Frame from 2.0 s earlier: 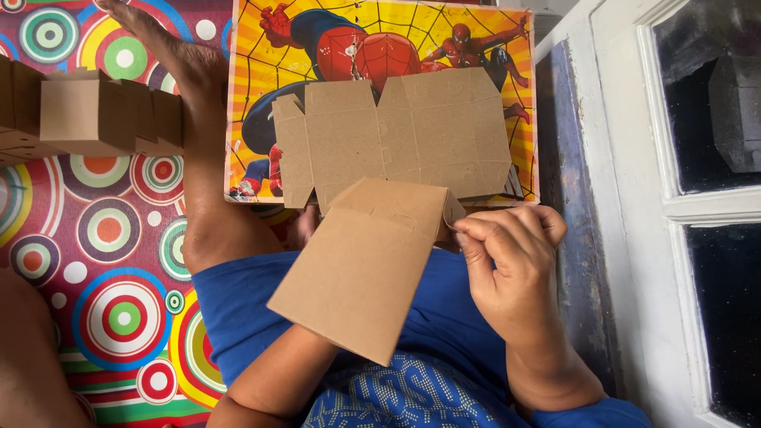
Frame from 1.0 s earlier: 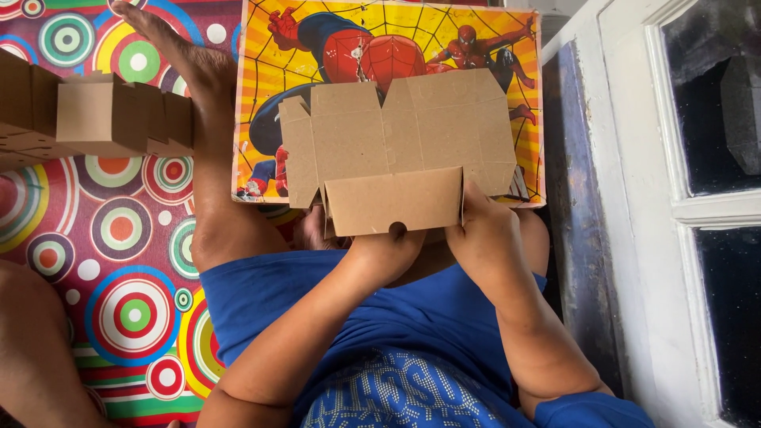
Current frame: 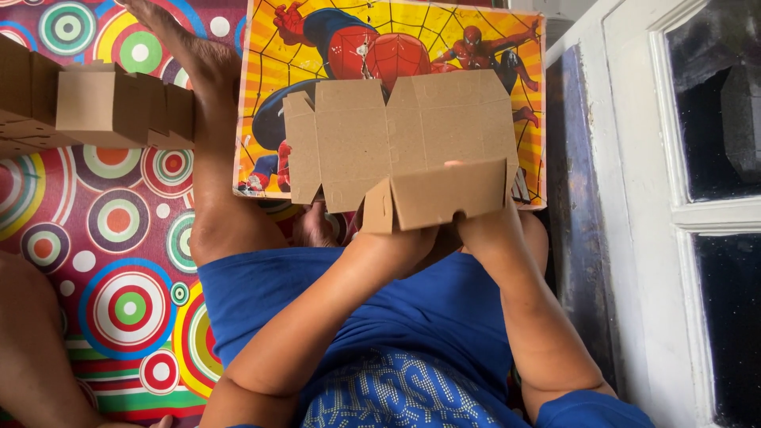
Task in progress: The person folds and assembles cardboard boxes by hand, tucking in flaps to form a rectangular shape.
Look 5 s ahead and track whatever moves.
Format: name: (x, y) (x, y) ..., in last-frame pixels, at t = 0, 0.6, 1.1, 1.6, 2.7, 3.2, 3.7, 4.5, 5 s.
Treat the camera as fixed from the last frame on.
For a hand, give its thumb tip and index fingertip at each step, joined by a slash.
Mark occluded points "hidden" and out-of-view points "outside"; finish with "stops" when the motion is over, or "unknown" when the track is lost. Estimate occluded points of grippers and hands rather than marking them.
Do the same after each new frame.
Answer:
brown folding cardboard box: (438, 197) (458, 141) (442, 134) (442, 143) (433, 164) (424, 177) (414, 195) (418, 187) (418, 188)
left hand: (448, 206)/(438, 201) (384, 205)/(405, 195) (432, 190)/(432, 177) (425, 173)/(420, 177) (448, 217)/(440, 216) (446, 213)/(438, 209) (434, 190)/(437, 191) (454, 200)/(450, 183) (448, 196)/(448, 186)
right hand: (456, 184)/(452, 148) (460, 153)/(474, 157) (476, 172)/(479, 156) (479, 194)/(475, 197) (458, 210)/(497, 181) (477, 198)/(476, 204) (461, 190)/(465, 196) (464, 191)/(471, 196) (465, 195)/(476, 202)

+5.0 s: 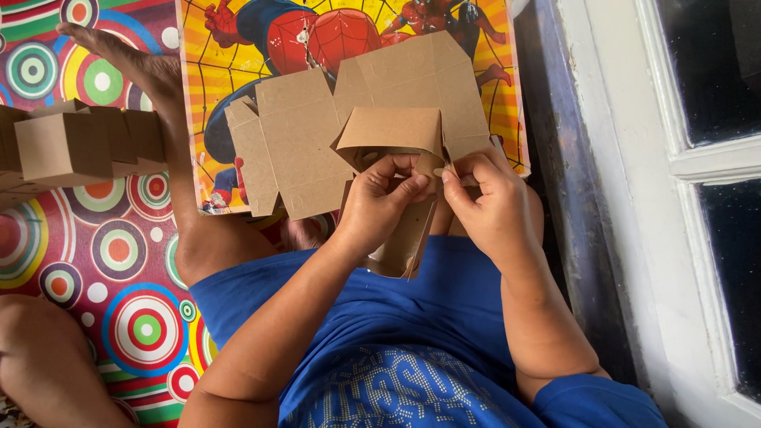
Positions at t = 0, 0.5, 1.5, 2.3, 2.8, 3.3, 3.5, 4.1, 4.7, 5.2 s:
brown folding cardboard box: (392, 172) (391, 170) (392, 168) (393, 164) (400, 167) (414, 211) (414, 214) (462, 248) (432, 210) (413, 223)
left hand: (425, 176)/(425, 164) (433, 181)/(430, 166) (430, 181)/(438, 179) (429, 179)/(433, 177) (434, 179)/(434, 179) (451, 177)/(438, 166) (448, 169)/(434, 165) (363, 204)/(422, 212) (346, 226)/(403, 207) (337, 230)/(392, 220)
right hand: (442, 172)/(456, 178) (443, 173)/(452, 176) (446, 183)/(458, 187) (452, 185)/(458, 188) (457, 194)/(448, 196) (448, 176)/(460, 183) (455, 177)/(468, 187) (454, 196)/(435, 182) (438, 284)/(467, 156) (422, 279)/(461, 163)

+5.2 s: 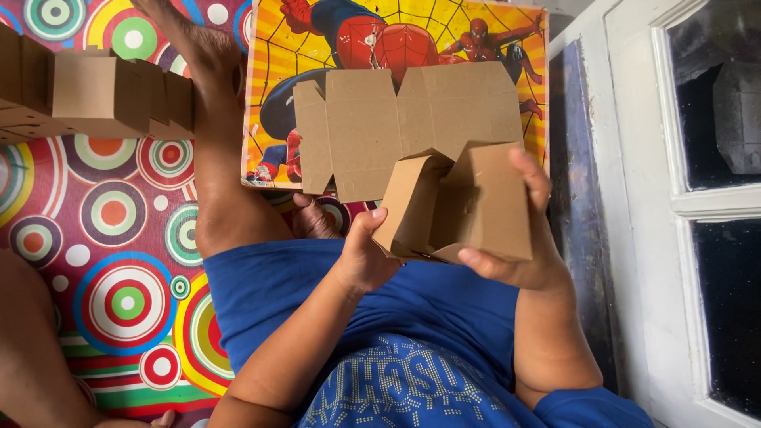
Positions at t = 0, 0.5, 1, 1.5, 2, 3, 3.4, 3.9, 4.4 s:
brown folding cardboard box: (454, 204) (451, 222) (438, 226) (430, 219) (430, 223) (432, 227) (434, 231) (433, 235) (430, 237)
left hand: (383, 201)/(433, 201) (391, 222)/(423, 188) (398, 232)/(417, 180) (415, 229)/(413, 181) (419, 260)/(409, 185) (420, 246)/(418, 194) (413, 253)/(424, 202) (410, 260)/(428, 211) (418, 269)/(421, 198)
right hand: (450, 260)/(510, 156) (450, 278)/(501, 179) (436, 294)/(456, 190) (429, 275)/(428, 209) (429, 278)/(422, 223) (431, 272)/(428, 223) (432, 279)/(432, 234) (432, 279)/(427, 247) (437, 278)/(424, 259)

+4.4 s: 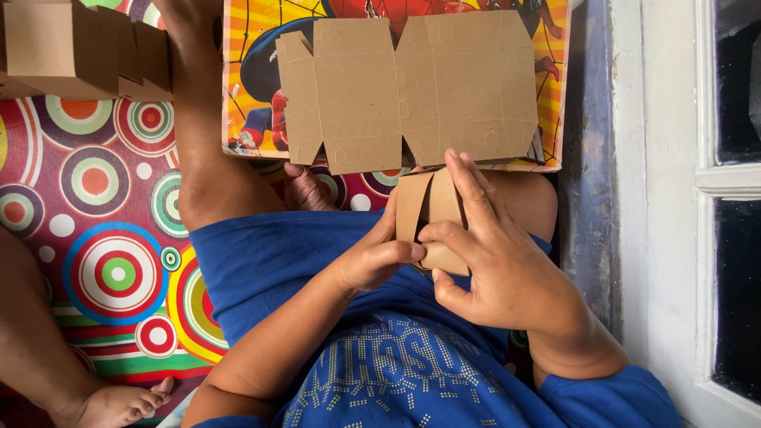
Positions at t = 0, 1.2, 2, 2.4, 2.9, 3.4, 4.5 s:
brown folding cardboard box: (433, 220) (430, 207) (430, 209) (435, 204) (445, 202) (452, 209) (429, 137)
left hand: (418, 254)/(423, 173) (421, 238)/(424, 184) (430, 244)/(400, 158) (445, 266)/(413, 162) (405, 211)/(404, 159) (400, 214)/(408, 164) (350, 169)/(342, 129)
right hand: (440, 266)/(426, 245) (436, 253)/(433, 236) (435, 271)/(463, 192) (412, 295)/(451, 213) (479, 203)/(501, 152) (459, 223)/(481, 182) (403, 217)/(428, 157)

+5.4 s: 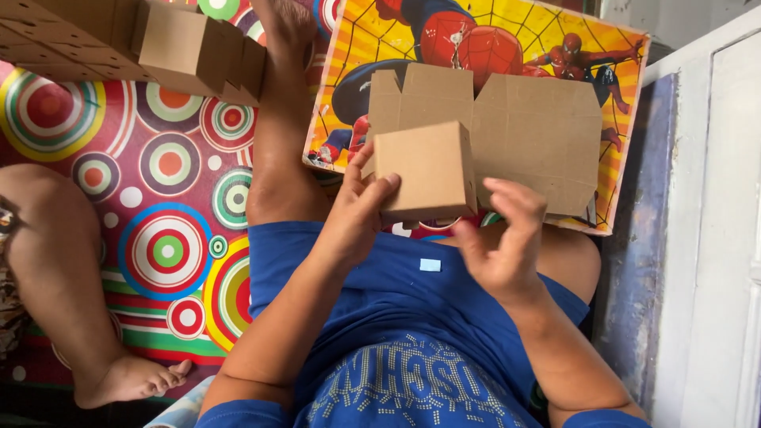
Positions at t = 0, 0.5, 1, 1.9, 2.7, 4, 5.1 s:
brown folding cardboard box: (424, 171) (428, 175) (429, 170) (446, 176) (351, 159) (165, 19) (165, 19)
left hand: (392, 179)/(371, 147) (387, 182)/(376, 148) (389, 181)/(373, 144) (407, 191)/(386, 150) (328, 172)/(323, 144) (99, 33)/outside (300, 132)/(260, 114)
right hand: (456, 227)/(494, 198) (457, 224)/(487, 184) (469, 235)/(508, 178) (440, 237)/(464, 180) (379, 226)/(383, 197) (472, 205)/(491, 172) (488, 215)/(512, 178)

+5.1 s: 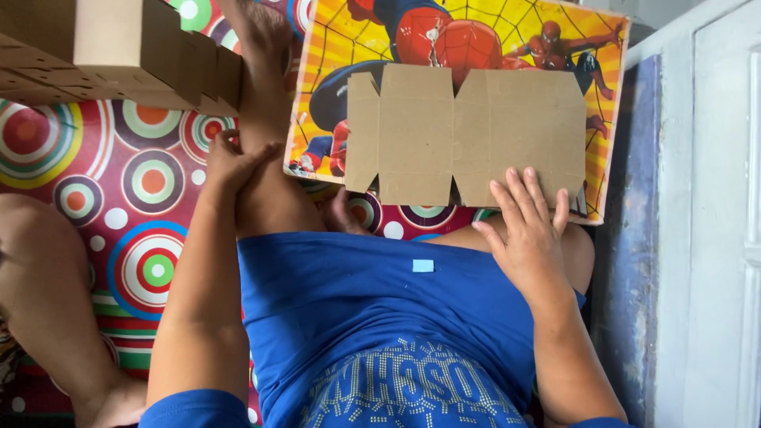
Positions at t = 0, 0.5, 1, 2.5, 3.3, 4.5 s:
flat die-cut cardboard blank: (466, 136) (466, 136) (466, 136) (472, 110) (460, 135) (589, 94)
left hand: (277, 150)/(235, 134) (266, 146)/(233, 150) (263, 146)/(231, 152) (262, 142)/(229, 149) (265, 142)/(233, 149) (412, 84)/outside
right hand: (472, 225)/(494, 186) (397, 214)/(404, 183) (408, 209)/(408, 184) (458, 159)/(431, 146) (416, 210)/(407, 187) (703, 134)/outside

